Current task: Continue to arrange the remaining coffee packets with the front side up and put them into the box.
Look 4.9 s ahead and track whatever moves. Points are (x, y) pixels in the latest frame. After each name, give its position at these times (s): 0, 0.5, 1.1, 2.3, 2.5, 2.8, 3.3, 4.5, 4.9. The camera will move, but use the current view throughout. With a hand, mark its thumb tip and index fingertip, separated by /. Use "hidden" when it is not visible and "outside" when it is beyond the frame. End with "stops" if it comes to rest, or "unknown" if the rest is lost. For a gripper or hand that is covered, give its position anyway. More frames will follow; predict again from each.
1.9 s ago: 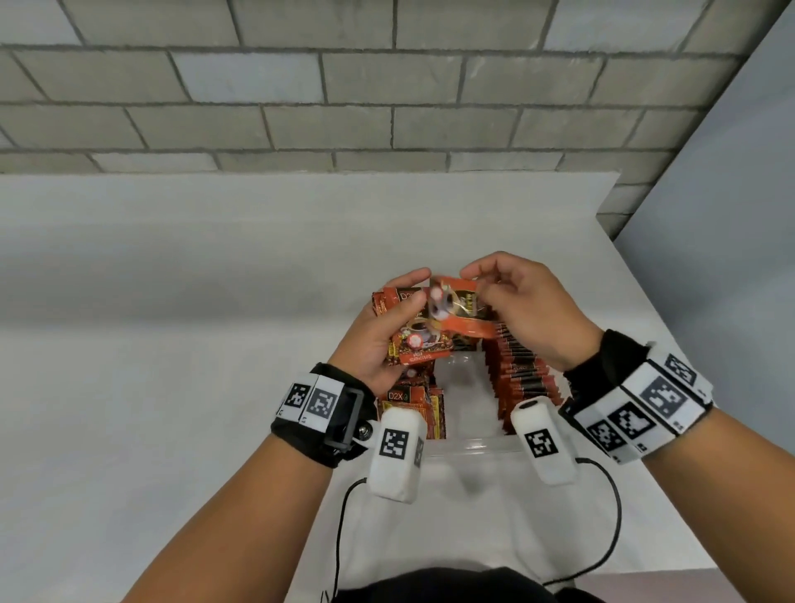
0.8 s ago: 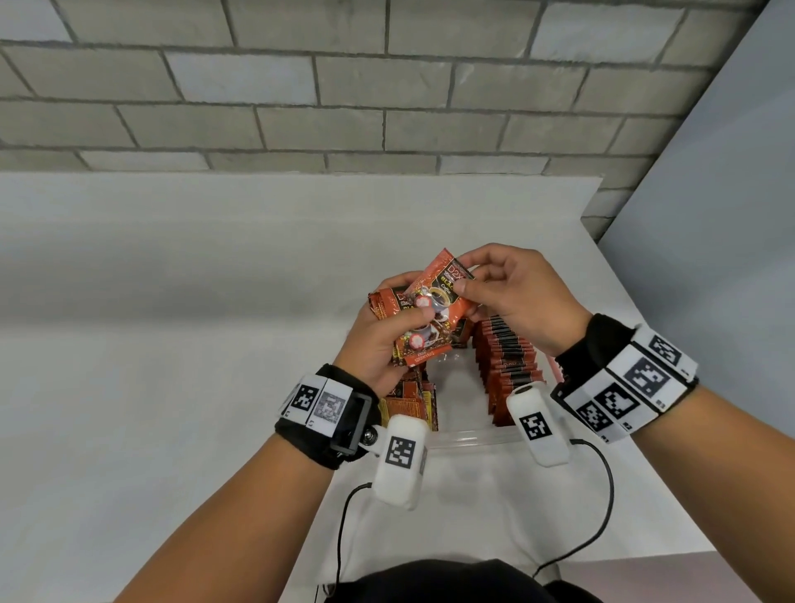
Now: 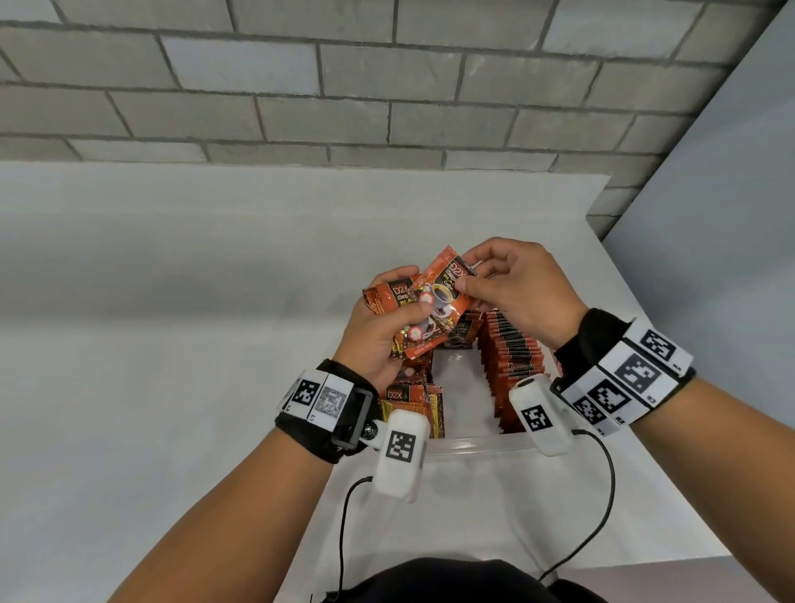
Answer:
stack of orange coffee packets: (390, 306) (372, 310) (360, 310) (407, 326) (402, 320) (414, 324) (371, 311) (372, 315) (377, 314)
orange coffee packet: (437, 301) (448, 288) (452, 330) hidden hidden hidden hidden hidden hidden
orange coffee packet: hidden (374, 310) (363, 311) (421, 318) (433, 317) (447, 332) (470, 320) (455, 334) (456, 334)
left hand: (437, 311)/(422, 272) (402, 296)/(382, 271) (381, 293)/(368, 271) (431, 297)/(438, 289) (451, 287)/(450, 290) (460, 331)/(460, 307) (371, 268)/(382, 274) (372, 273)/(383, 280) (375, 273)/(389, 281)
right hand: (455, 279)/(458, 267) (461, 276)/(463, 274) (465, 323)/(459, 327) (430, 310)/(430, 270) (440, 311)/(446, 263) (459, 311)/(443, 276) (487, 311)/(491, 309) (471, 323)/(468, 318) (472, 322)/(471, 318)

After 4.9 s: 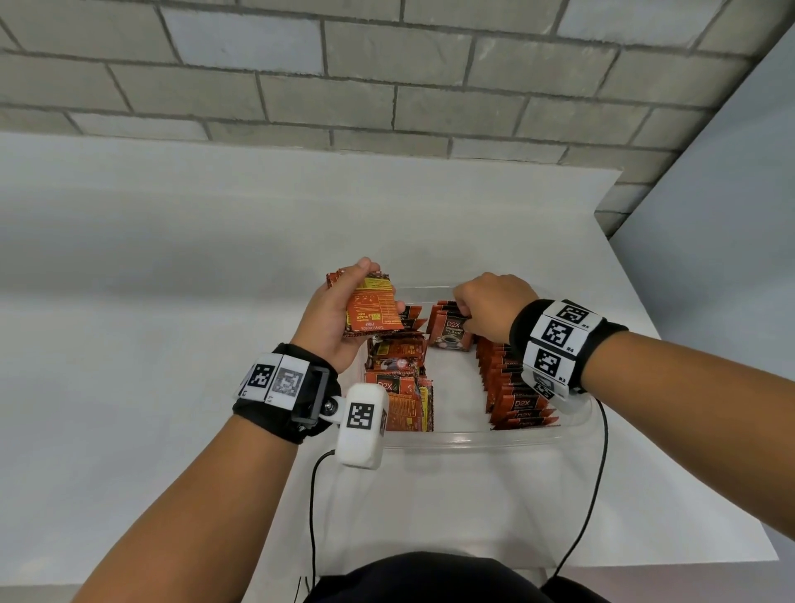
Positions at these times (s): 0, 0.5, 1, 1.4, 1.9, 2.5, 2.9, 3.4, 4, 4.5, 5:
stack of orange coffee packets: (369, 303) (397, 308) (417, 316) (411, 310) (400, 311) (362, 310) (363, 311) (364, 309) (411, 311) (410, 300) (406, 293)
orange coffee packet: (373, 305) (402, 307) (458, 279) (451, 311) (461, 321) (448, 329) (449, 330) (450, 331) (454, 341) stops
orange coffee packet: hidden hidden (422, 318) (416, 314) (405, 315) (363, 313) (363, 313) (364, 311) (423, 311) (452, 306) (448, 293)
left hand: (369, 262)/(383, 270) (409, 279)/(414, 266) (429, 288)/(434, 275) (441, 310)/(445, 270) (435, 291)/(421, 269) (377, 284)/(373, 268) (379, 285)/(376, 267) (379, 283)/(376, 267) (437, 277)/(438, 273) (440, 279)/(442, 264) (443, 275)/(433, 252)
right hand: (468, 316)/(467, 312) (429, 281)/(431, 264) (469, 286)/(481, 285) (465, 293)/(458, 265) (471, 302)/(465, 297) (466, 322)/(463, 323) (473, 314)/(467, 323) (468, 315)/(461, 320) (428, 308)/(429, 271) (445, 336)/(455, 312) (456, 299)/(463, 275)

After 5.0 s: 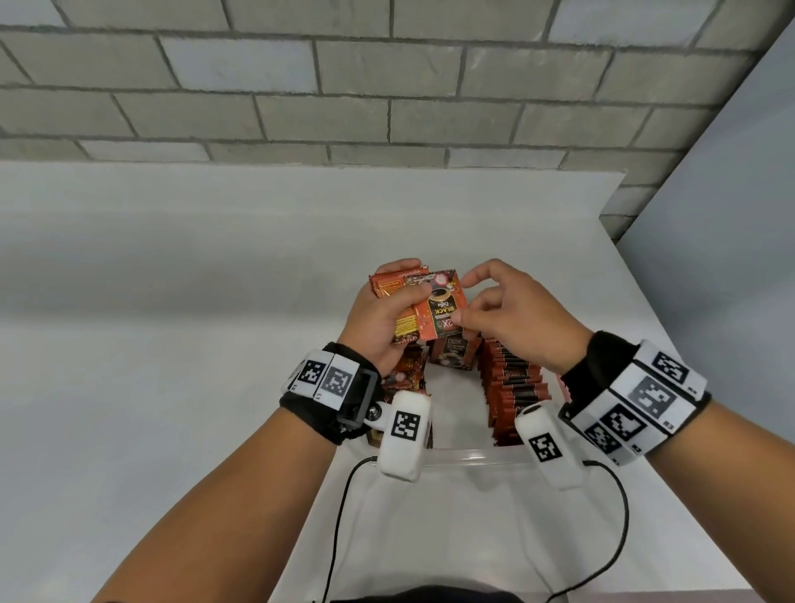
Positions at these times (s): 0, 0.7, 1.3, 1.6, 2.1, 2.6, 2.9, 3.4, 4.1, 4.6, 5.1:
stack of orange coffee packets: (399, 306) (368, 296) (359, 303) (362, 305) (392, 310) (401, 316) (396, 315) (406, 323) (403, 325) (369, 314) (360, 316)
orange coffee packet: (439, 305) (454, 317) (447, 344) (447, 345) (457, 356) (457, 356) (457, 356) (457, 356) (457, 356) hidden hidden
orange coffee packet: hidden (368, 297) (357, 304) (361, 306) (398, 303) (442, 298) (437, 294) (446, 302) (443, 297) (457, 346) (453, 352)
left hand: (435, 287)/(425, 263) (389, 273)/(382, 265) (376, 278)/(370, 264) (375, 276)/(373, 267) (397, 287)/(401, 273) (403, 263)/(431, 284) (426, 294)/(430, 276) (437, 316)/(435, 284) (431, 317)/(428, 281) (379, 288)/(380, 282) (371, 289)/(374, 283)
right hand: (449, 311)/(456, 286) (469, 301)/(465, 301) (463, 339)/(454, 341) (460, 337)/(455, 333) (430, 299)/(431, 294) (449, 293)/(458, 277) (453, 313)/(446, 311) (456, 292)/(457, 273) (462, 300)/(453, 261) (467, 329)/(458, 321) (464, 344)/(459, 351)

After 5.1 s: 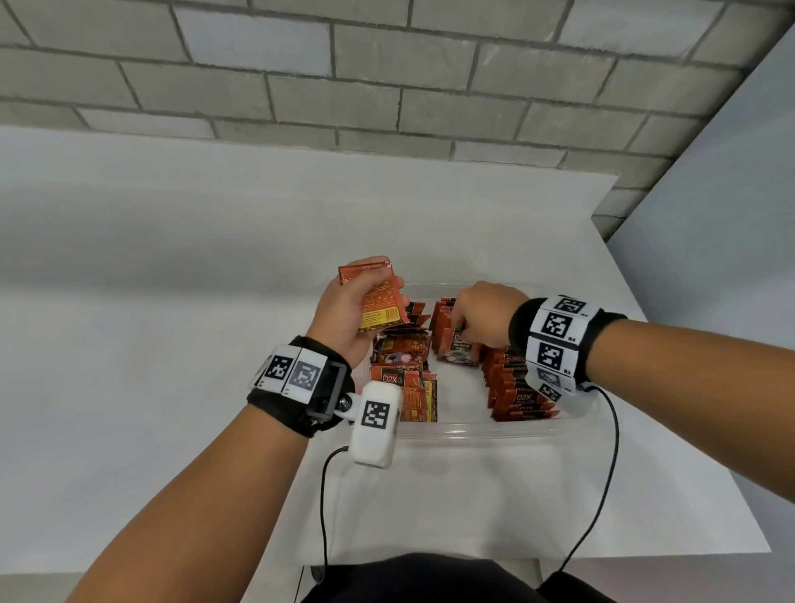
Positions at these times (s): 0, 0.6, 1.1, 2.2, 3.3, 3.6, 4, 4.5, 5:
stack of orange coffee packets: (375, 296) (375, 299) (376, 298) (414, 310) (413, 309) (374, 296) (366, 300) stops
orange coffee packet: (376, 297) (375, 300) (377, 299) (462, 289) (455, 281) (466, 307) (453, 346) stops
orange coffee packet: hidden hidden hidden (416, 311) (414, 313) (375, 297) (367, 301) stops
left hand: (387, 270)/(390, 265) (386, 273)/(389, 267) (387, 271)/(391, 265) (437, 274)/(442, 280) (444, 301)/(443, 274) (386, 270)/(386, 265) (379, 274)/(381, 268) stops
right hand: (469, 329)/(463, 336) (478, 318)/(475, 330) (467, 324)/(459, 322) (465, 297)/(472, 291) (469, 290)/(466, 281) (483, 298)/(476, 296) (472, 339)/(472, 337) (472, 342)/(471, 344) (474, 337)/(473, 338)

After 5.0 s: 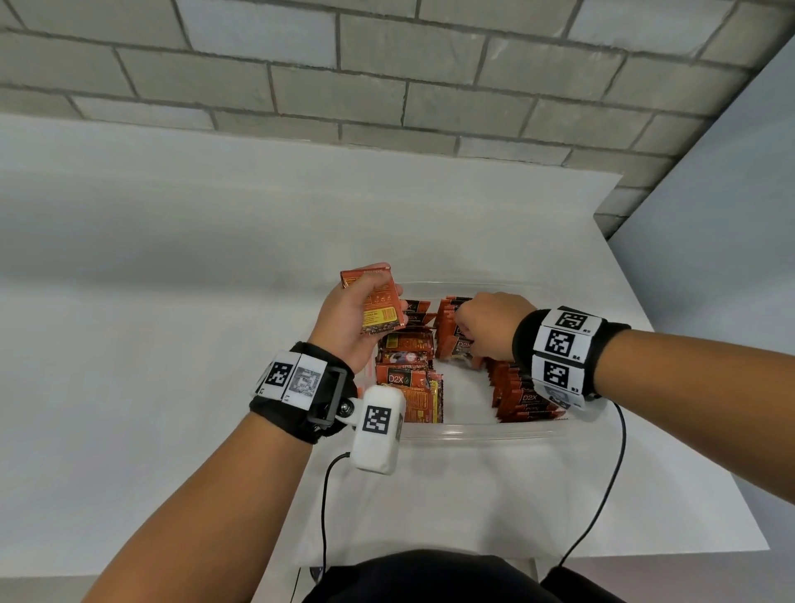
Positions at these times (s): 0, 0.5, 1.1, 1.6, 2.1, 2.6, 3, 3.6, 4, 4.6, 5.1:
stack of orange coffee packets: (375, 300) (375, 299) (379, 297) (421, 316) (426, 303) (421, 308) (414, 313) (394, 314) stops
orange coffee packet: (460, 339) (460, 335) (463, 337) (485, 347) (485, 347) (485, 347) (485, 347) hidden hidden hidden hidden
orange coffee packet: (376, 301) (376, 300) (382, 297) (452, 312) (455, 317) (479, 295) (465, 304) (467, 336) (461, 336) stops
orange coffee packet: hidden hidden hidden hidden hidden (423, 316) (417, 323) (396, 317) stops
left hand: (388, 274)/(392, 271) (389, 274)/(391, 271) (381, 278)/(392, 271) (455, 288)/(451, 283) (451, 291)/(454, 277) (458, 283)/(455, 273) (445, 289)/(438, 274) (402, 273)/(408, 275) stops
right hand: (480, 337)/(479, 337) (478, 325)/(476, 325) (467, 328)/(476, 317) (456, 304)/(453, 277) (470, 331)/(460, 304) (484, 283)/(470, 272) (472, 292)/(475, 283) (469, 325)/(468, 318) (470, 331)/(470, 330) (471, 327)/(467, 330) (476, 328)/(469, 329)

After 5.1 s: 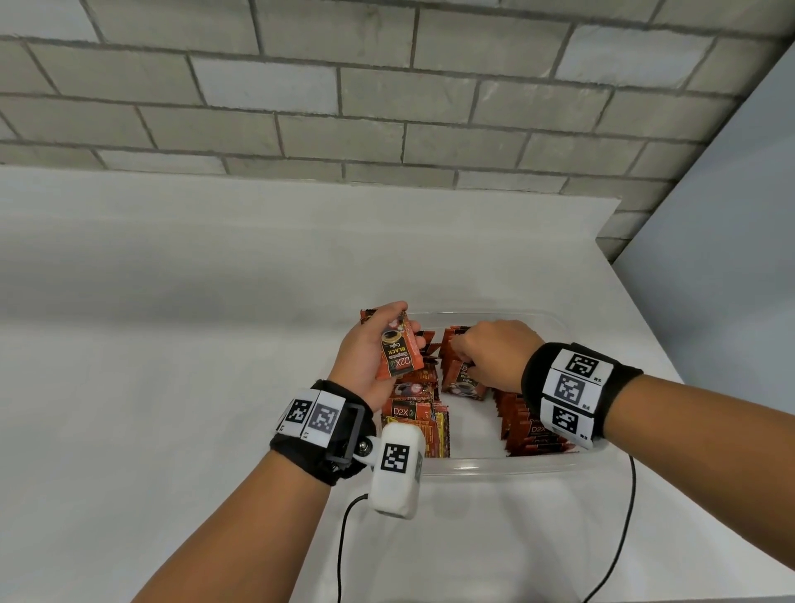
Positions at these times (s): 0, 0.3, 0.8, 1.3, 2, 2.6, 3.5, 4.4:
stack of orange coffee packets: (397, 344) (398, 343) (410, 339) (447, 334) (442, 339) (395, 337) (390, 335) (425, 335)
orange coffee packet: (400, 346) (401, 346) (417, 342) (499, 328) (486, 315) (472, 382) (465, 380) (474, 386)
orange coffee packet: hidden hidden hidden hidden (445, 342) (396, 338) (391, 337) (426, 335)
left hand: (404, 306)/(411, 305) (404, 306)/(411, 306) (415, 318)/(420, 306) (474, 293)/(480, 305) (473, 333)/(472, 303) (407, 311)/(411, 300) (398, 311)/(406, 299) (427, 323)/(433, 314)
right hand: (480, 357)/(473, 359) (479, 362)/(472, 360) (492, 315)/(499, 314) (499, 327)/(501, 307) (496, 315)/(491, 297) (480, 369)/(477, 367) (479, 367)/(480, 366) (478, 312)/(476, 308)

